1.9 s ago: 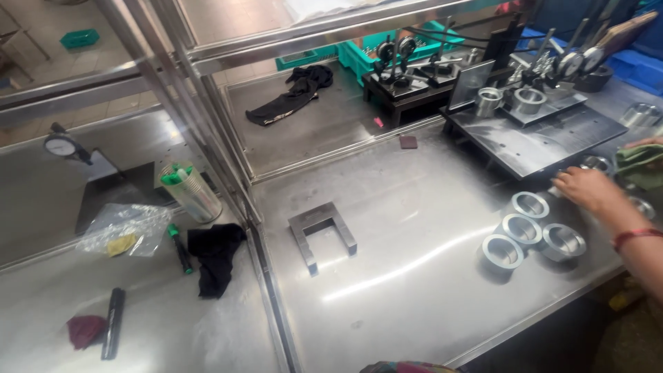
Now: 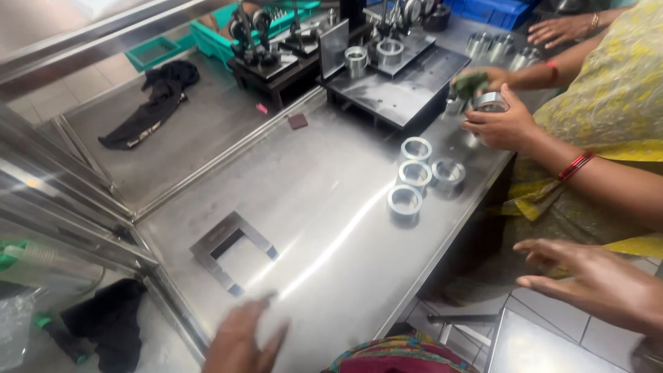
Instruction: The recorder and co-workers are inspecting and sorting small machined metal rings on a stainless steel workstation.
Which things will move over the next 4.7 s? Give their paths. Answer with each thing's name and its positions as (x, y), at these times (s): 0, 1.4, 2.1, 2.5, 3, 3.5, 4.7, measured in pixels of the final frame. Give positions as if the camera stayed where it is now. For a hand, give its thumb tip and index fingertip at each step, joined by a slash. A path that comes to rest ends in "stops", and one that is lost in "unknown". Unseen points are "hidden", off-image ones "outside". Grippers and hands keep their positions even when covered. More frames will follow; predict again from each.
machined metal ring: (404, 202) (275, 274) (246, 265) (240, 269) (262, 280) outside outside
machined metal ring: (414, 175) (414, 175) (414, 175) (414, 175) (369, 244) (281, 277) (269, 274)
machined metal ring: (415, 150) (415, 150) (415, 150) (415, 150) (415, 150) (415, 150) (366, 216)
right hand: (507, 266)/(497, 246) (282, 293)/(280, 290) (267, 285)/(263, 278) (352, 270)/(355, 253) (352, 269)/(359, 265) (280, 302)/(284, 296) (347, 232)/(356, 233)

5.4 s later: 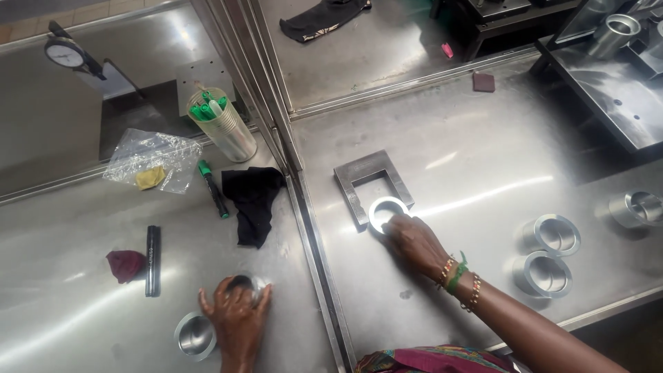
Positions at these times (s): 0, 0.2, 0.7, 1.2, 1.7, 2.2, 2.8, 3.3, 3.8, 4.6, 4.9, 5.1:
machined metal ring: (245, 290) (242, 290) (230, 292) (230, 292) (230, 292) (230, 292) (230, 292) (230, 292) hidden hidden hidden hidden
machined metal ring: (387, 214) (382, 203) (375, 195) (388, 213) (270, 305) (239, 341) (239, 341) (239, 341) hidden hidden hidden hidden
machined metal ring: (544, 275) (544, 275) (544, 275) (531, 270) (407, 237) (377, 198) (386, 215) (274, 296) (156, 320) stops
machined metal ring: (553, 235) (553, 235) (553, 235) (553, 235) (553, 235) (553, 235) (536, 266) (399, 237) (376, 197) (385, 242) (282, 309) (242, 339)
left hand: (273, 291)/(258, 297) (268, 282)/(249, 284) (383, 204)/(374, 196) (401, 227)/(389, 222) (302, 315)/(293, 310) (307, 275)/(287, 269) (406, 228)/(395, 225) (306, 303)/(294, 305) (250, 284)/(218, 279) (398, 254)/(383, 261) (306, 311)/(293, 316) (267, 342)/(253, 340)
right hand: (390, 235)/(390, 237) (382, 222)/(385, 225) (417, 235)/(411, 217) (510, 238)/(528, 231) (409, 253)/(407, 253) (378, 212)/(376, 217) (505, 284)/(522, 270) (402, 253)/(400, 250) (377, 214)/(380, 218) (520, 250)/(522, 237) (439, 264)/(438, 251) (411, 269)/(409, 256)

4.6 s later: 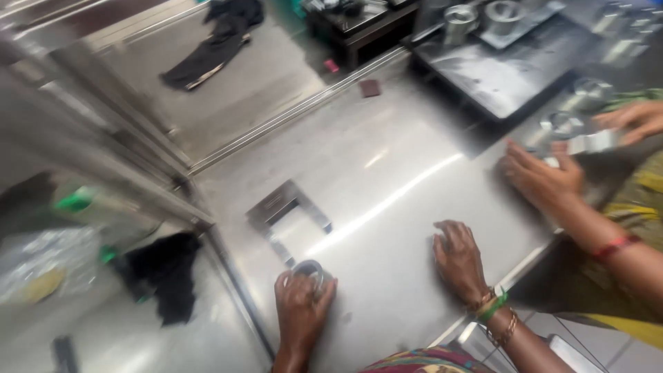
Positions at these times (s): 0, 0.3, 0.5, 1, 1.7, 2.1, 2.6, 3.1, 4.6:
machined metal ring: (308, 277) outside outside outside outside outside outside outside hidden
left hand: (329, 280)/(317, 292) outside outside outside outside outside outside outside outside
right hand: (437, 237)/(436, 224) (373, 274)/(368, 263) (349, 288)/(343, 276) (322, 315)/(317, 305) (307, 316)/(308, 316) (306, 314)/(309, 312) (305, 316)/(306, 312) (304, 308)/(305, 306) (182, 363)/(161, 334)

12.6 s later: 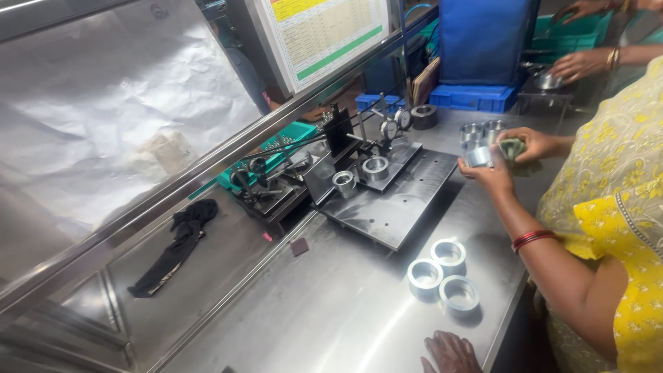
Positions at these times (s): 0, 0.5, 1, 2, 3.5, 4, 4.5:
machined metal ring: (425, 278) (425, 278) (425, 278) (425, 278) outside outside outside
right hand: (425, 360)/(429, 336) (427, 363)/(433, 343) (494, 233)/(485, 215) (466, 293)/(435, 282) outside outside outside

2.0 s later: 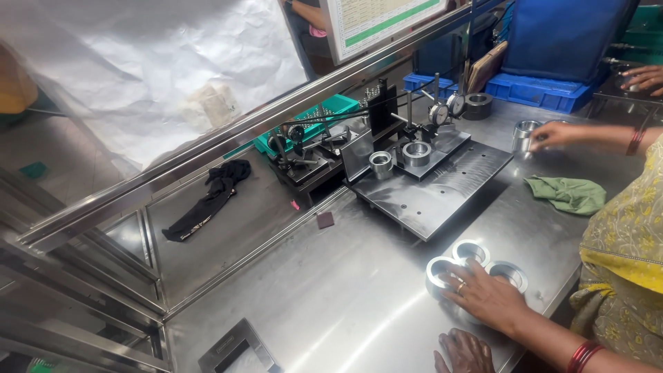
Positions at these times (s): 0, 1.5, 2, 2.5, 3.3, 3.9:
machined metal ring: (442, 275) (368, 356) outside (249, 369) outside outside
machined metal ring: (465, 299) (465, 299) (465, 299) (465, 299) (463, 299) (351, 360)
right hand: (484, 290)/(453, 274) outside outside outside (408, 354)/(408, 333) outside

